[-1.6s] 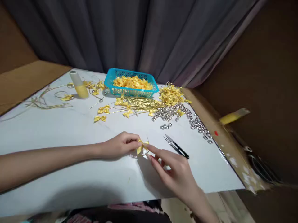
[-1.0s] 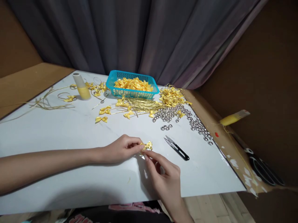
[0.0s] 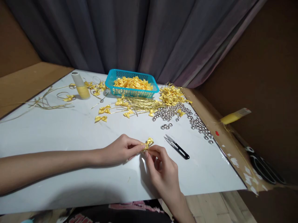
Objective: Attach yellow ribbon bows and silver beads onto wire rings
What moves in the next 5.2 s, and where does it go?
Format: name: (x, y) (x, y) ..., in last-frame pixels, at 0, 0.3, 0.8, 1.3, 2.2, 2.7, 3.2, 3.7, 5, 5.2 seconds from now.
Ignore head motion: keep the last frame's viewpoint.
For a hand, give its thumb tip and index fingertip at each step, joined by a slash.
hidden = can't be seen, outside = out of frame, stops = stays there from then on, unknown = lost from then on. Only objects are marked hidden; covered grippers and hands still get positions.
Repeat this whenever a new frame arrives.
right hand: (149, 154)/(147, 150) (149, 154)/(147, 150) (160, 149)/(155, 149) (154, 150)/(150, 152) (154, 147)/(152, 151) (148, 148)/(150, 153) (151, 151)/(147, 153) (148, 151)/(145, 154) (148, 151)/(145, 157) (146, 152)/(144, 158)

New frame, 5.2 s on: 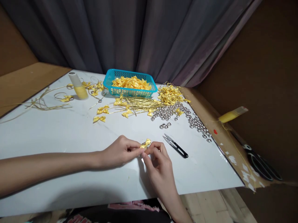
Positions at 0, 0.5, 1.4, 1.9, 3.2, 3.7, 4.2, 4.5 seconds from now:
left hand: (145, 150)/(130, 158) (144, 146)/(131, 156) (145, 145)/(132, 155) (145, 147)/(135, 157) (145, 150)/(136, 159) (144, 150)/(137, 159) (144, 147)/(138, 157) (144, 146)/(138, 157)
right hand: (145, 152)/(143, 158) (147, 153)/(148, 154) (142, 155)/(148, 165) (145, 154)/(140, 161) (145, 155)/(140, 163) (143, 156)/(145, 165) (148, 154)/(147, 157) (145, 151)/(142, 153)

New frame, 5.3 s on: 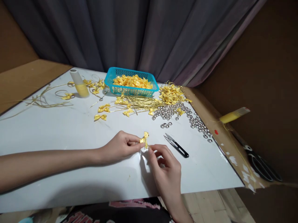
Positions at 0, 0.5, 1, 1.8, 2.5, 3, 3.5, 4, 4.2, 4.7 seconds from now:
left hand: (145, 144)/(135, 153) (145, 146)/(132, 154) (145, 146)/(134, 154) (146, 147)/(130, 151) (146, 145)/(131, 152) (145, 147)/(133, 154) stops
right hand: (151, 150)/(147, 151) (150, 152)/(149, 148) (150, 150)/(148, 149) (150, 149)/(144, 147) (149, 149)/(143, 147) (149, 150)/(143, 148) (150, 146)/(148, 149) (150, 148)/(147, 142) (150, 148)/(146, 140) (150, 149)/(144, 145)

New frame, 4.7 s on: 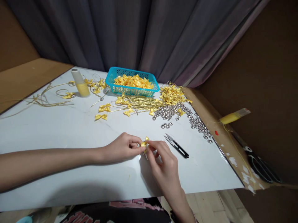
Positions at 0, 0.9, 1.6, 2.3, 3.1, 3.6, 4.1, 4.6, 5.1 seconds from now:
silver heart-shaped bead: hidden hidden hidden hidden hidden hidden hidden (152, 148) (157, 159)
right hand: (150, 149)/(144, 145) (150, 149)/(147, 153) (145, 153)/(147, 156) (150, 152)/(146, 153) (151, 152)/(146, 151) (151, 150)/(149, 154) (151, 149)/(149, 153) (153, 151)/(154, 154) (160, 155)/(163, 157)

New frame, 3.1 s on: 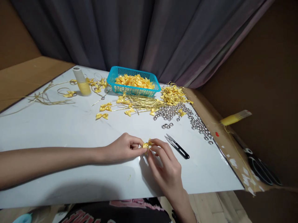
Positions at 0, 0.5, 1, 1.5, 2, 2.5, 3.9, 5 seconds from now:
yellow ribbon bow on a wire ring: (147, 145) (147, 145) (147, 146) (147, 146) (146, 141) (136, 131) hidden (135, 142)
black thread snips: (177, 147) (177, 147) (177, 147) (177, 147) (177, 147) (179, 147) (175, 158) (153, 151)
silver heart-shaped bead: hidden hidden hidden (153, 149) (158, 160) (168, 161) hidden hidden
left hand: (145, 150)/(134, 154) (146, 150)/(135, 155) (147, 150)/(135, 155) (147, 147)/(138, 155) (145, 144)/(137, 151) (134, 133)/(125, 137) (136, 133)/(133, 137) (145, 137)/(140, 140)
right hand: (152, 152)/(147, 151) (152, 150)/(150, 154) (152, 149)/(150, 153) (154, 151)/(155, 155) (161, 155)/(164, 158) (176, 150)/(178, 145) (173, 151)/(168, 155) (151, 152)/(147, 140)

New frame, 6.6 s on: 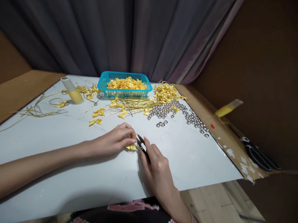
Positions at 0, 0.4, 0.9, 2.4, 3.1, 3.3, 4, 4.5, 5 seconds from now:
black thread snips: (144, 149) (143, 147) (143, 147) (182, 143) stops
right hand: (146, 152)/(143, 138) (145, 151)/(142, 138) (146, 152)/(142, 139) (156, 157)/(152, 142) (166, 197)/(152, 188) (162, 200)/(154, 194) (259, 134)/(251, 139) (227, 109)/(224, 108) unknown

